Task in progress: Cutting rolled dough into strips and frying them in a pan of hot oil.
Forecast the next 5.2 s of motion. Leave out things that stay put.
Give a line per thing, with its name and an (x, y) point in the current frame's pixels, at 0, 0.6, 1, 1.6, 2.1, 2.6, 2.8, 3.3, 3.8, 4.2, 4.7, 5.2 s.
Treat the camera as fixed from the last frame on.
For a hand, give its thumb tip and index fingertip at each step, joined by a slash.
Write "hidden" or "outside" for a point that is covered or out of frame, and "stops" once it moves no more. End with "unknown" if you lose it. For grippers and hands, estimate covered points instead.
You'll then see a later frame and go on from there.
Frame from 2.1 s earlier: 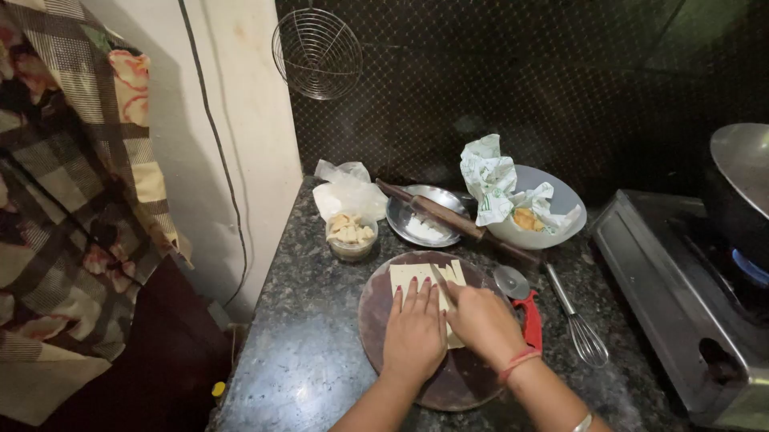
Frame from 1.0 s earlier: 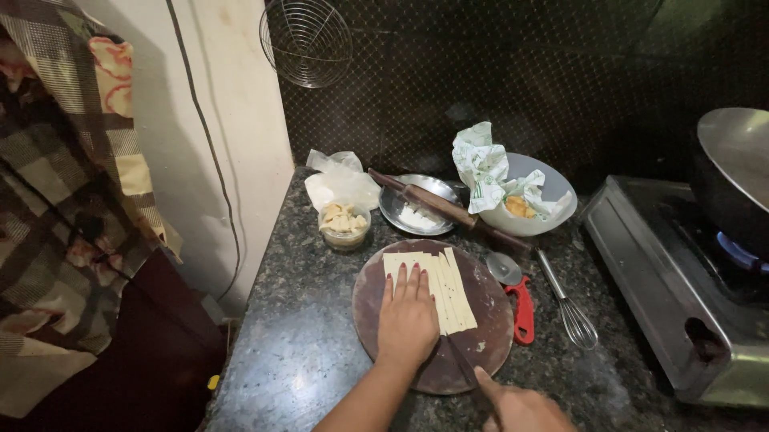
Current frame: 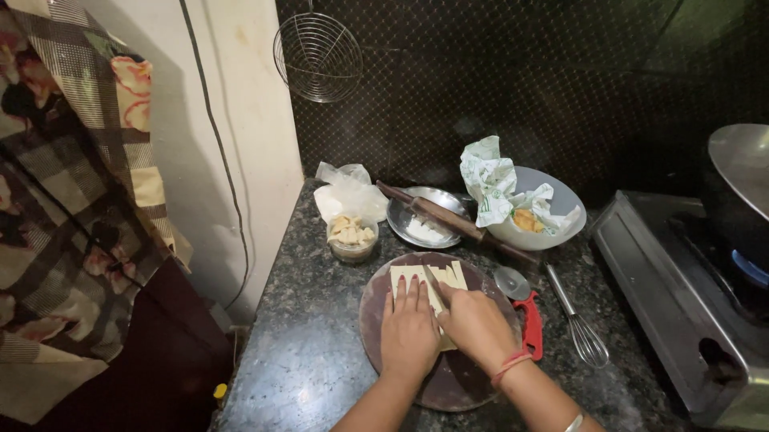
kitchen knife with teal handle: (448, 306) (459, 344) (474, 383) (450, 308) (439, 301) (457, 359) (464, 382) (454, 315) (435, 302) (442, 327) (460, 373) (477, 382)
left hand: (431, 312)/(421, 284) (431, 310)/(421, 282) (431, 308)/(420, 282) (425, 304)/(413, 280) (426, 306)/(412, 278) (423, 306)/(411, 277) (422, 304)/(411, 277) (415, 306)/(401, 275) (421, 306)/(401, 275) (418, 306)/(400, 275) (416, 301)/(402, 274) (416, 298)/(402, 273)
right hand: (445, 315)/(441, 283) (464, 366)/(458, 334) (492, 430)/(477, 367) (450, 321)/(447, 289) (438, 311)/(432, 281) (467, 392)/(457, 348) (483, 416)/(466, 360) (448, 327)/(449, 298) (434, 313)/(429, 289) (444, 345)/(440, 325) (467, 395)/(457, 361) (487, 406)/(469, 369)

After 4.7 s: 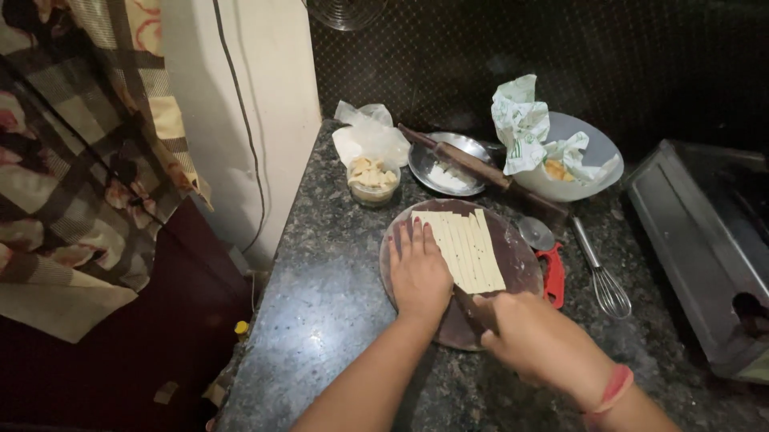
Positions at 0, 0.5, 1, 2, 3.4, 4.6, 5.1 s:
kitchen knife with teal handle: (479, 318) (497, 327) (496, 263) (451, 247) (452, 251) (501, 330) (510, 243)
left hand: (435, 250)/(421, 222) (435, 247)/(422, 222) (433, 244)/(418, 218) (429, 241)/(417, 216) (418, 239)/(409, 219) (420, 239)/(411, 217) (444, 243)/(427, 217)
right hand: (486, 338)/(477, 307) (507, 349)/(489, 315) (492, 277)/(482, 245) (452, 255)/(443, 234) (450, 258)/(440, 235) (506, 351)/(488, 319) (505, 255)/(513, 246)

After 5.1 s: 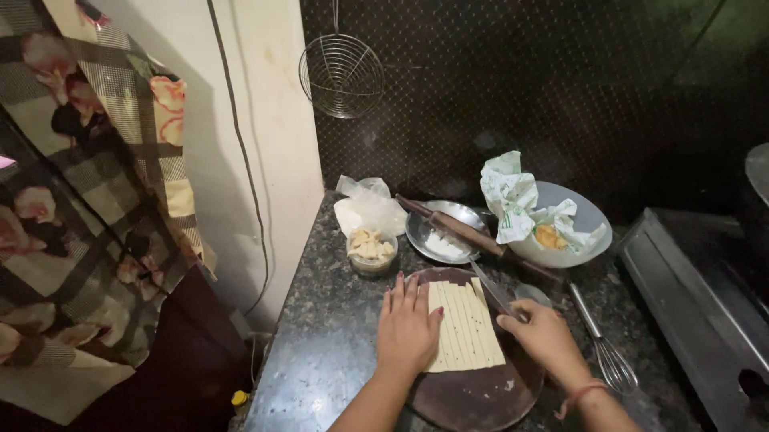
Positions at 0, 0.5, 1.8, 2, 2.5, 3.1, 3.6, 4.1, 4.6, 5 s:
kitchen knife with teal handle: (507, 306) (479, 274) (471, 269) (467, 270) (475, 262) (496, 270) (496, 276) (498, 274) (495, 275) (504, 283)
left hand: (440, 309)/(422, 282) (434, 290)/(423, 281) (437, 288)/(434, 279) (456, 298)/(450, 277) (477, 318)/(460, 282) (483, 306)/(472, 279) (474, 287)/(463, 279) (465, 274)/(456, 271) (484, 307)/(467, 276) (425, 302)/(400, 276)
right hand: (503, 320)/(510, 309) (463, 293)/(480, 285) (467, 282)/(478, 274) (466, 287)/(474, 278) (471, 280)/(485, 270) (497, 291)/(507, 277) (493, 294)/(501, 290) (499, 286)/(500, 293) (498, 288)/(499, 295) (496, 286)/(490, 279)

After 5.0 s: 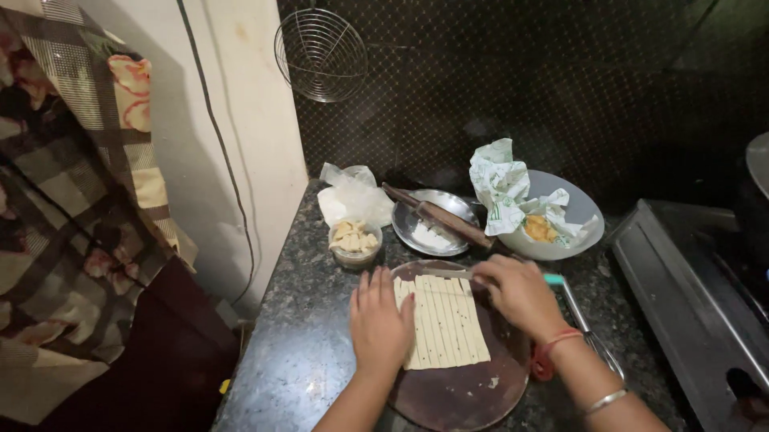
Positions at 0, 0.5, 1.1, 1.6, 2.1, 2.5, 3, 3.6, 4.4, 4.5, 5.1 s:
kitchen knife with teal handle: (490, 276) (469, 271) (466, 271) (470, 278) (472, 278) (469, 277) (474, 279) (486, 278) (494, 284) stops
left hand: (409, 296)/(383, 269) (397, 299)/(388, 274) (423, 306)/(394, 276) (424, 307)/(404, 275) (426, 308)/(409, 275) (428, 310)/(413, 277) (431, 313)/(413, 276) (430, 311)/(412, 277) (460, 312)/(444, 275) stops
right hand: (482, 279)/(477, 272) (464, 284)/(451, 272) (467, 278)/(450, 271) (479, 281)/(457, 274) (479, 282)/(451, 274) (479, 281)/(451, 273) (484, 284)/(457, 276) (497, 285)/(471, 272) (501, 292)/(473, 276) stops

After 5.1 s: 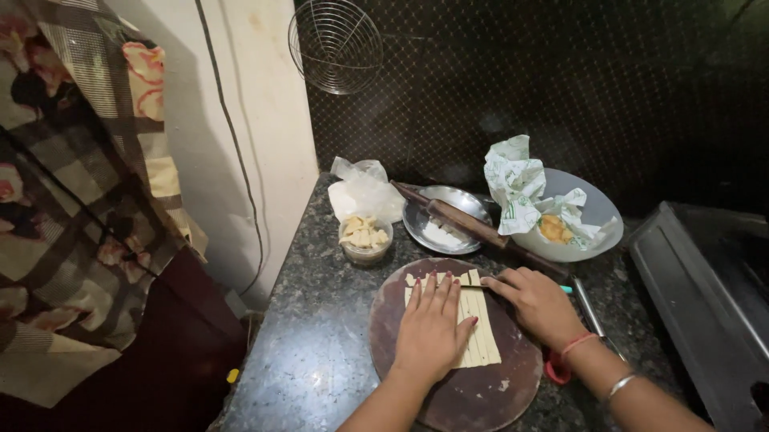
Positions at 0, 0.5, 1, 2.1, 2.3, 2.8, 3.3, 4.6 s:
kitchen knife with teal handle: (505, 288) (495, 265) (489, 306) (494, 301) (504, 306) (519, 304) (550, 320) (528, 312)
left hand: (475, 319)/(453, 279) (456, 311)/(434, 275) (425, 306)/(390, 279) (431, 316)/(409, 286) (467, 349)/(438, 293) (471, 363)/(447, 302) (498, 358)/(463, 301) (495, 352)/(474, 302)
right hand: (511, 298)/(486, 279) (515, 286)/(505, 269) (490, 312)/(480, 284) (484, 303)/(477, 285) (502, 300)/(495, 281) (520, 313)/(516, 292) (544, 322)/(529, 310) (545, 334)/(515, 303)

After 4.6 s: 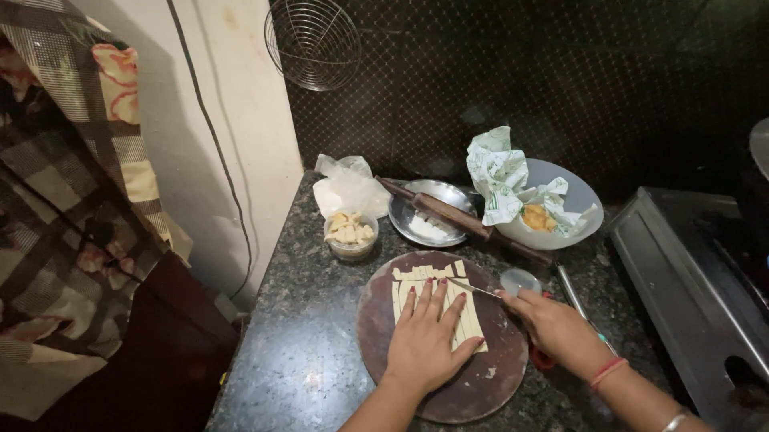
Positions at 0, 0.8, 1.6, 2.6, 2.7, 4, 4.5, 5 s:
kitchen knife with teal handle: (512, 300) (512, 301) (498, 307) (491, 305) (491, 303) (469, 305) (469, 303) (496, 306)
left hand: (480, 340)/(459, 292) (479, 339)/(458, 293) (470, 326)/(427, 284) (462, 319)/(418, 281) (460, 318)/(415, 278) (413, 298)/(383, 275) (415, 300)/(384, 275) (439, 305)/(411, 275)
right hand: (529, 321)/(500, 291) (523, 321)/(502, 292) (509, 323)/(477, 285) (491, 320)/(463, 286) (491, 320)/(461, 285) (478, 319)/(444, 286) (474, 315)/(437, 285) (495, 320)/(468, 286)

